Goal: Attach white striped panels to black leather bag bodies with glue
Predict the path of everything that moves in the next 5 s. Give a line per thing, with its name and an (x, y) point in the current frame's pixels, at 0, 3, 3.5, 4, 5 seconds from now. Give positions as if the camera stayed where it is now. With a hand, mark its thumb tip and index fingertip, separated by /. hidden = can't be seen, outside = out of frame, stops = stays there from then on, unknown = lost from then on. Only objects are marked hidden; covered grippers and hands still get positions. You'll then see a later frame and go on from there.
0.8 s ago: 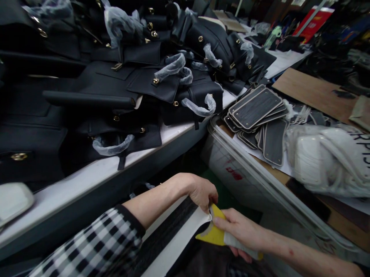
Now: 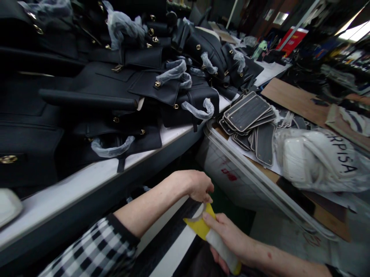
yellow scraper tool: (213, 235) hidden (196, 167) (194, 171) (196, 180)
black bag with white striped panel: (171, 237) (166, 243) (167, 238) (170, 238) (170, 241)
left hand: (211, 202)/(212, 195) (186, 186)/(184, 195) (187, 187)/(175, 173) (186, 184)/(184, 175) (187, 186)/(183, 191)

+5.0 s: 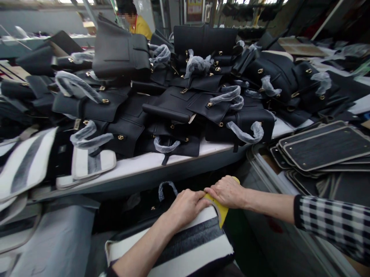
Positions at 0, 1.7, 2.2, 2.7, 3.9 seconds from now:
yellow scraper tool: (221, 202) (121, 222) (113, 225) (115, 224) (129, 229)
black bag with white striped panel: (182, 242) hidden hidden (148, 251) (133, 266)
right hand: (206, 190)/(216, 195) (89, 228)/(116, 219) (81, 247)/(112, 225) (83, 245)/(112, 226) (99, 243)/(125, 231)

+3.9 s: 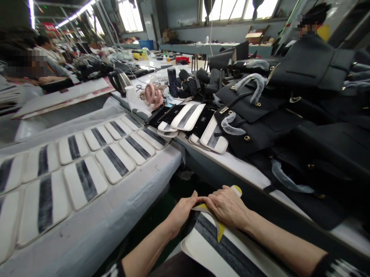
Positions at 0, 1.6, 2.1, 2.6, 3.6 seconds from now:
yellow scraper tool: (222, 213) outside (184, 264) (180, 265) (188, 268)
black bag with white striped panel: (228, 250) hidden outside outside outside
right hand: (205, 199)/(213, 208) (172, 256)/(164, 259) (179, 247)/(167, 250) (175, 251)/(165, 250) (184, 249)/(166, 259)

